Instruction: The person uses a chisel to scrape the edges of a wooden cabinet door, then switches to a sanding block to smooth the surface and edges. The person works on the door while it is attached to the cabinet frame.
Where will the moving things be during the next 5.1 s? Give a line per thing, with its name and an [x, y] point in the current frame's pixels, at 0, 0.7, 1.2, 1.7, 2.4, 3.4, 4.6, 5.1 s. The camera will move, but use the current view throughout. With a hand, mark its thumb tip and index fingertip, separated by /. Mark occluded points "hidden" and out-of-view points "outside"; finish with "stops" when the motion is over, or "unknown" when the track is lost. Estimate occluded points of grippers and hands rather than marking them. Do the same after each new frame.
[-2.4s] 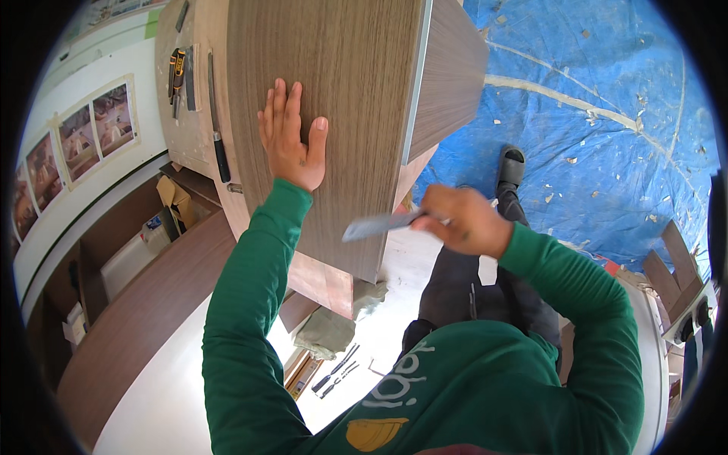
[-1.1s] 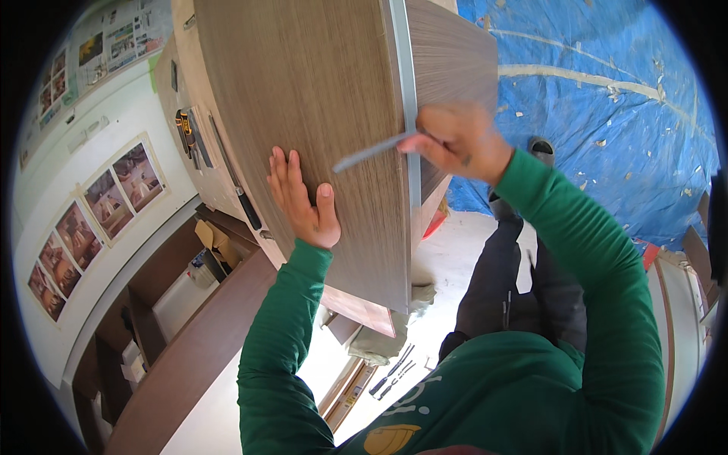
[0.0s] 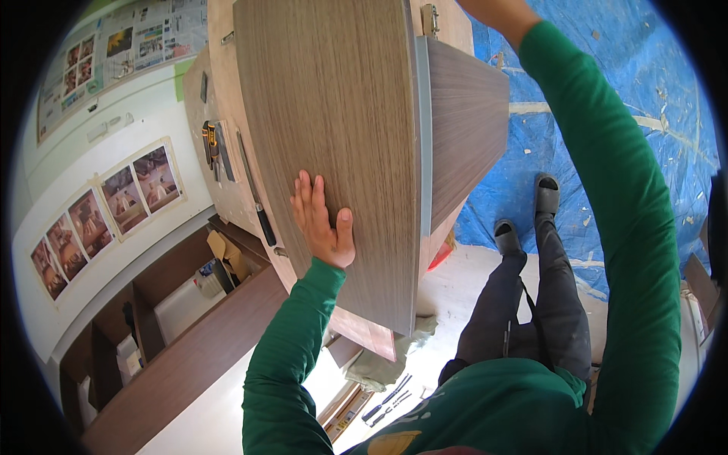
flat steel ruler-like scraper: hidden hidden [518, 82] [460, 25] [458, 179] [447, 42] [464, 174] [561, 240]
right hand: outside outside [473, 73]/[453, 63] [450, 39]/[426, 22] [461, 193]/[438, 179] [454, 69]/[441, 54] [461, 197]/[448, 189] [550, 247]/[556, 248]

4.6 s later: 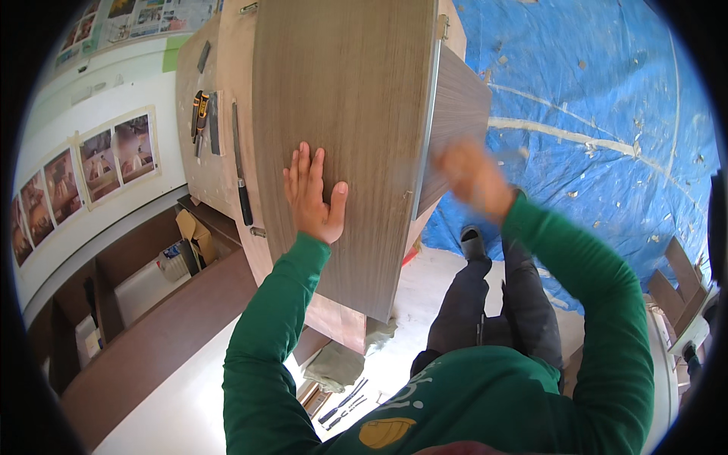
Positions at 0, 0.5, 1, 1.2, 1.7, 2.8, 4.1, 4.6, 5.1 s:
flat steel ruler-like scraper: [453, 166] [533, 238] [558, 250] [506, 155] [469, 243] [540, 291] [605, 178] [524, 22] [462, 130]
left hand: [341, 184]/[318, 150] [400, 210]/[365, 160] [427, 194]/[446, 155] [394, 305]/[409, 277] [339, 208]/[317, 178] [452, 235]/[425, 186] [458, 39]/outside [495, 55]/[488, 21] outside
right hand: [447, 186]/[437, 178] [523, 244]/[528, 246] [548, 226]/[545, 237] [493, 144]/[494, 151] [456, 238]/[448, 236] [532, 295]/[540, 299] [598, 177]/[601, 185] [513, 12]/[507, 31] [438, 147]/[458, 137]

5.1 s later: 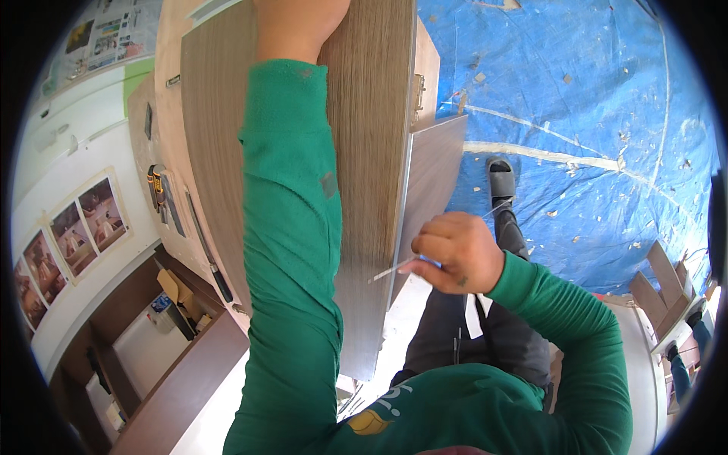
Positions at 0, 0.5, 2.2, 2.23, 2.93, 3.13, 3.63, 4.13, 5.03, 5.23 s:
flat steel ruler-like scraper: [432, 250] [454, 27] [439, 115] [435, 93] [440, 1] [443, 66] [470, 7] outside outside outside
right hand: [405, 277]/[428, 258] [413, 35]/[435, 55] [403, 134]/[435, 129] [400, 109]/[433, 108] outside/[419, 18] [407, 63]/[437, 80] outside/[457, 28] outside outside/[452, 7] outside/[455, 5]

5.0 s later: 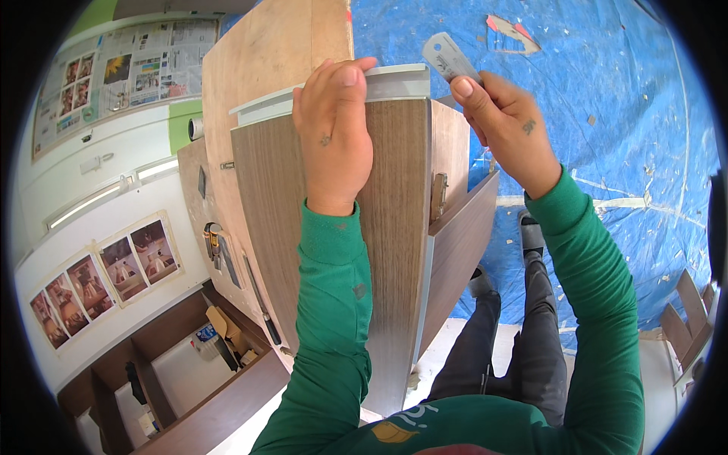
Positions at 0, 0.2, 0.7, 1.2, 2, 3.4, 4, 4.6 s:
flat steel ruler-like scraper: [483, 102] [488, 111] [504, 151] [495, 156] [471, 246] [474, 151] [511, 117] [511, 98]
left hand: [352, 72]/[375, 68] [374, 76]/[378, 65] [385, 80]/[376, 67] [427, 107]/[383, 63] [372, 76]/[383, 61] [347, 73]/[376, 67] stops
right hand: [448, 84]/[468, 116] [452, 105]/[470, 117] [484, 129]/[468, 130] [475, 124]/[466, 133] [442, 266]/[465, 251] [429, 147]/[455, 153] [450, 108]/[489, 118] [447, 89]/[489, 100]

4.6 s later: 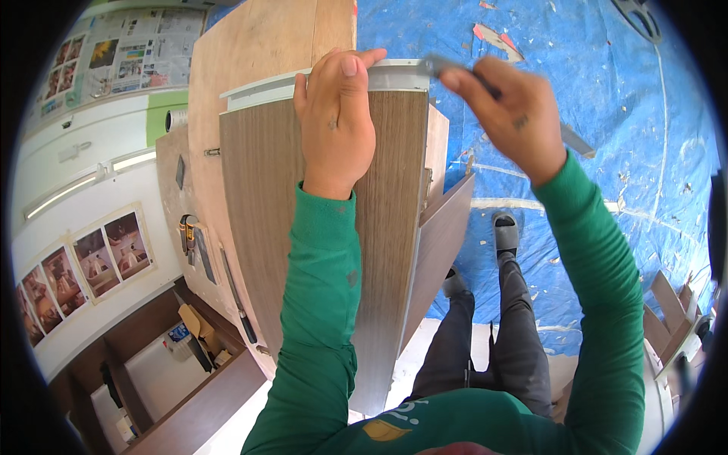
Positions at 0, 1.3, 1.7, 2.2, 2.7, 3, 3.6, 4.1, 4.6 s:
flat steel ruler-like scraper: [504, 99] [464, 89] [460, 109] [513, 216] [523, 249] [529, 339] [596, 305] [579, 236] [593, 246]
left hand: [352, 61]/[384, 61] [335, 56]/[374, 57] [332, 58]/[377, 58] [427, 93]/[382, 58] [395, 86]/[385, 56] [401, 68]/[389, 46] [417, 221]/[412, 176] [406, 393]/[396, 375] [455, 407]/[453, 407]
right hand: [445, 86]/[482, 99] [422, 83]/[440, 102] [413, 102]/[438, 114] [503, 190]/[502, 210] [495, 232]/[491, 244] [506, 289]/[510, 295] [578, 294]/[583, 283] [576, 254]/[579, 251] [588, 269]/[599, 270]

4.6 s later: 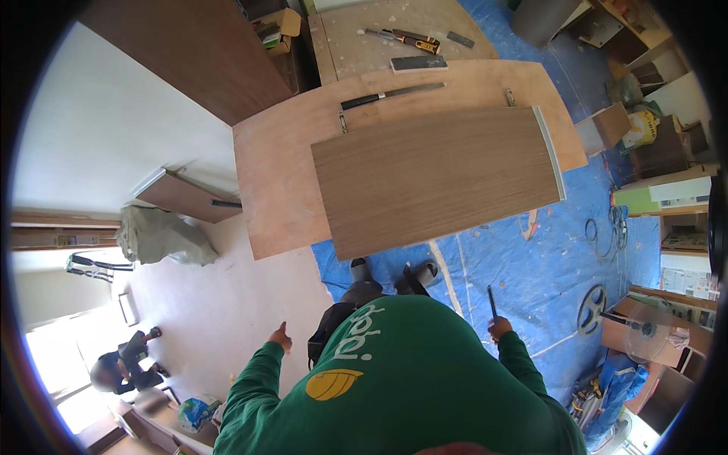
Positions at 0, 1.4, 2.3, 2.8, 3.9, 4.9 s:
flat steel ruler-like scraper: [495, 316] [487, 78] [482, 72] [478, 67] hidden hidden
dark gray sanding block: [419, 64] [419, 64] [401, 67] [430, 81] [456, 266] [408, 251]
left hand: [293, 335]/[284, 334] [417, 151]/[396, 133] unknown
right hand: [486, 322]/[488, 329] [494, 79]/[488, 74] [413, 74]/[395, 57] [441, 59]/[418, 73] [454, 254]/[476, 246] [388, 250]/[417, 248]

